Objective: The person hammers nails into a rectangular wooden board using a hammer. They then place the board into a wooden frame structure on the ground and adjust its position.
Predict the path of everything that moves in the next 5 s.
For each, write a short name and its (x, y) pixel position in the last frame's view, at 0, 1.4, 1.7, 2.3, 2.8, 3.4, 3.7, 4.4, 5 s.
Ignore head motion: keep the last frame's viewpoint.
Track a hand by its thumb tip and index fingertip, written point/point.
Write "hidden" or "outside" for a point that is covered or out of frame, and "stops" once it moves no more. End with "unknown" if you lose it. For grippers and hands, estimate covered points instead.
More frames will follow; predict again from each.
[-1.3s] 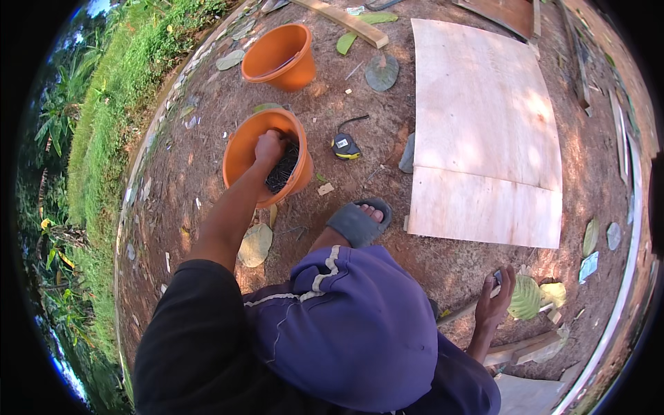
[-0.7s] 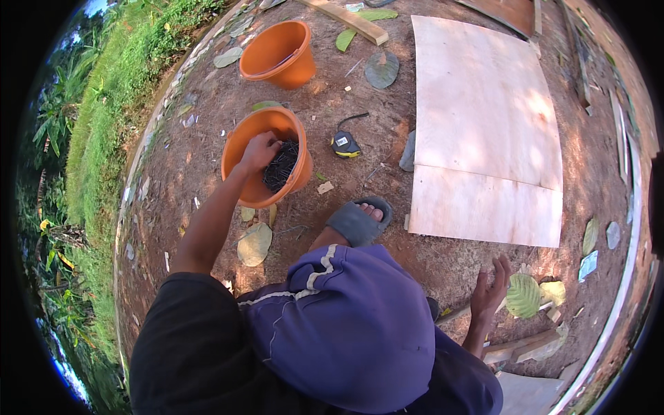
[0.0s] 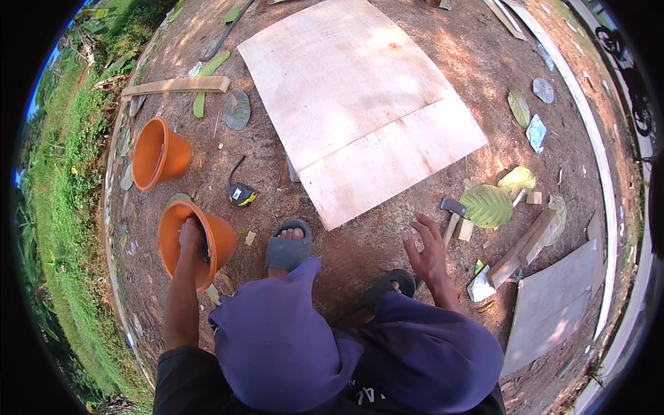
metal nail: hidden hidden hidden hidden (371, 185) (353, 202) (362, 207) (387, 193) (423, 132)
left hand: (195, 221)/(194, 222) (310, 178)/(310, 181) (298, 174)/(299, 177) (213, 168)/(217, 172) (352, 182)/(348, 195) (337, 201)/(350, 197) (354, 204)/(357, 204) (384, 199)/(380, 207) (417, 131)/(414, 136)
right hand: (407, 239)/(413, 224) (376, 248)/(384, 238) (367, 230)/(377, 218) (365, 236)/(372, 225) (375, 198)/(375, 186) (370, 204)/(366, 199) (362, 218)/(362, 215) (388, 224)/(394, 221) (426, 256)/(441, 252)

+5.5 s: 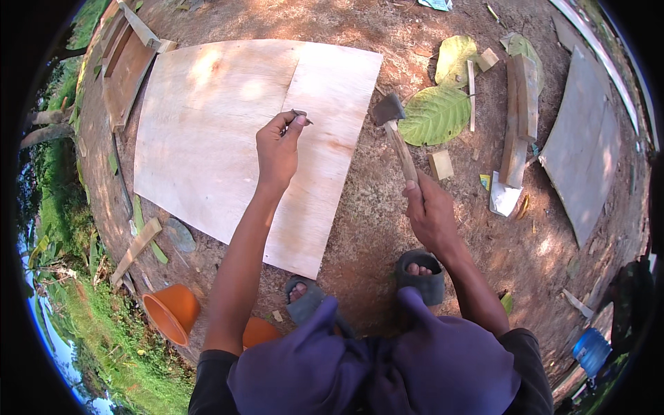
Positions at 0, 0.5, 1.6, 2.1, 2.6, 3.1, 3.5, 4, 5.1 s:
wooden-handled hammer: (402, 150) (355, 141) (351, 64) (337, 38) (368, 87) (369, 87) (349, 32) outside (353, 54)
metal nail: (302, 116) (306, 47) (314, 42) stops
left hand: (302, 117)/(305, 119) (313, 48)/(312, 50) (317, 53)/(316, 47) (318, 50)/(315, 48) (318, 51)/(316, 48) (365, 136)/(334, 104) (364, 136)/(335, 104) (364, 136)/(334, 105) (376, 133)/(345, 98)
right hand: (411, 184)/(408, 175) (372, 170)/(379, 170) (371, 104)/(376, 96) (358, 72)/(367, 77) (385, 125)/(393, 130) (389, 123)/(398, 130) (366, 71)/(381, 88) (351, 33)/(370, 46) (373, 80)/(391, 89)

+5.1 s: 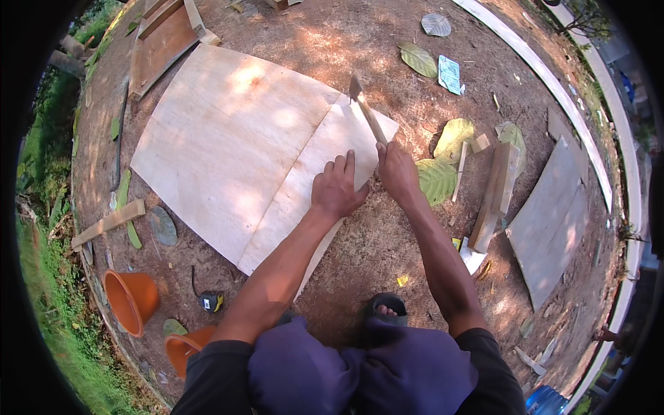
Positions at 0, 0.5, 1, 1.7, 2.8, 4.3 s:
wooden-handled hammer: (370, 117) (372, 118) (363, 119) (467, 48) (377, 106) (428, 189)
left hand: (368, 187)/(350, 151) (365, 187)/(348, 153) (361, 186)/(344, 151) (357, 189)/(339, 154) (361, 181)/(342, 147) (386, 207)/(385, 203)
right hand: (379, 143)/(390, 153) (381, 145)/(390, 153) (375, 142)/(386, 154) (437, 90)/(420, 101) (385, 132)/(396, 142) (396, 208)/(394, 211)

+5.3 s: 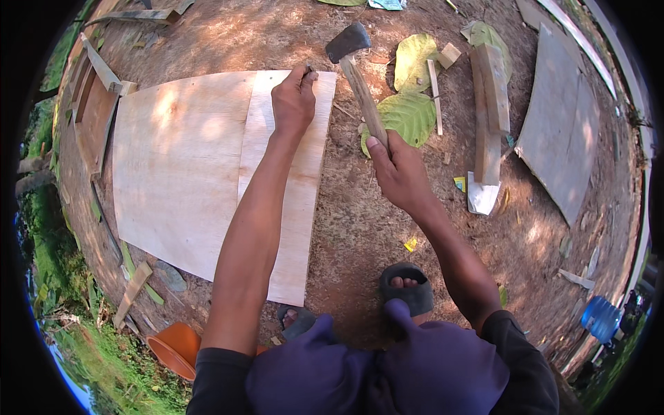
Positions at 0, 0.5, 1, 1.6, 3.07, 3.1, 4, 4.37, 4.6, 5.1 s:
wooden-handled hammer: (362, 93) (346, 80) (345, 84) (351, 29) (511, 40) (386, 70) (539, 83) outside (333, 102) (311, 92)
metal nail: (310, 71) (313, 72) (319, 73) (315, 84) stops
left hand: (313, 72)/(310, 73) (318, 75)/(315, 73) (322, 75)/(316, 69) (297, 122)/(290, 109) (304, 139)/(296, 116) (305, 137)/(297, 115) (303, 132)/(294, 111) (298, 136)/(291, 116) stops
right hand: (368, 140)/(382, 153) (368, 124)/(384, 139) (370, 123)/(387, 135) (369, 96)/(385, 109) (395, 96)/(397, 105) (380, 115)/(390, 120) (412, 102)/(404, 105) (469, 61)/(435, 73) (348, 123)/(367, 133) (336, 128)/(356, 140)

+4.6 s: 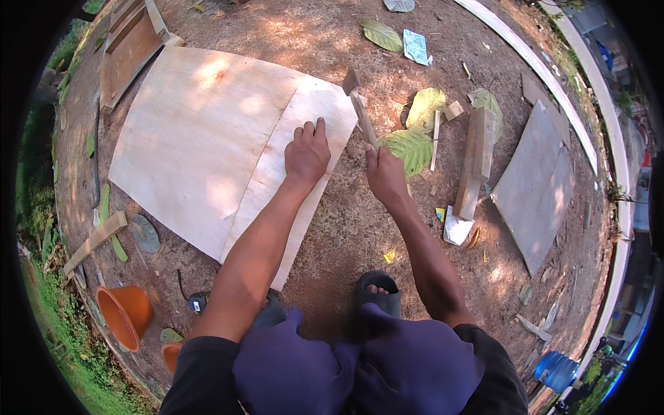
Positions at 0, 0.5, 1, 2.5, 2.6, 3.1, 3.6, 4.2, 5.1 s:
wooden-handled hammer: (363, 117) (354, 102) (390, 73) (330, 186) (349, 187) (374, 268) (374, 268) (372, 215) (300, 285)
metal nail: hidden hidden hidden (176, 264) (164, 278) (193, 294) (240, 285) (267, 279) (269, 279)
left hand: (321, 137)/(319, 120) (318, 137)/(316, 119) (321, 139)/(318, 123) (173, 259)/(171, 249) (174, 275)/(176, 266) (204, 283)/(208, 276) (248, 274)/(251, 270) (275, 274)/(272, 269) (276, 273)/(273, 271)
right hand: (366, 139)/(377, 152) (359, 138)/(369, 153) (383, 116)/(389, 132) (351, 210)/(359, 212) (369, 215)/(373, 209) (334, 243)/(319, 216) (297, 263)/(267, 240) (383, 224)/(383, 204) (333, 296)/(333, 282)

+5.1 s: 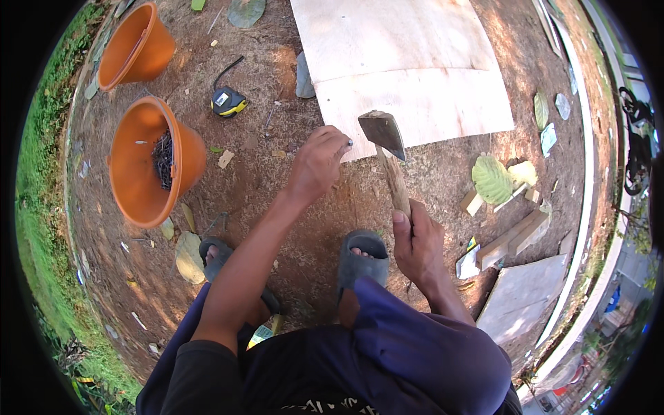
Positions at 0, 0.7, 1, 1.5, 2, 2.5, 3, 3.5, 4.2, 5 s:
wooden-handled hammer: (393, 174) (379, 169) (396, 160) (386, 168) (389, 173) (389, 179) (406, 208) stops
left hand: (346, 147)/(346, 143) (344, 148)/(345, 142) (342, 149)/(343, 143) (341, 150)/(342, 142) (318, 115)/(312, 112) (311, 82)/(316, 89) (298, 81)/(299, 88) (307, 85)/(302, 93) (311, 84)/(303, 96) (303, 81)/(295, 89)
right hand: (394, 214)/(398, 204) (383, 207)/(391, 197) (394, 204)/(402, 188) (386, 205)/(393, 195) (385, 207)/(389, 208) (387, 216)/(398, 201) (427, 209)/(437, 197) (493, 82)/(487, 78) (508, 117)/(500, 120) (497, 115)/(494, 116)

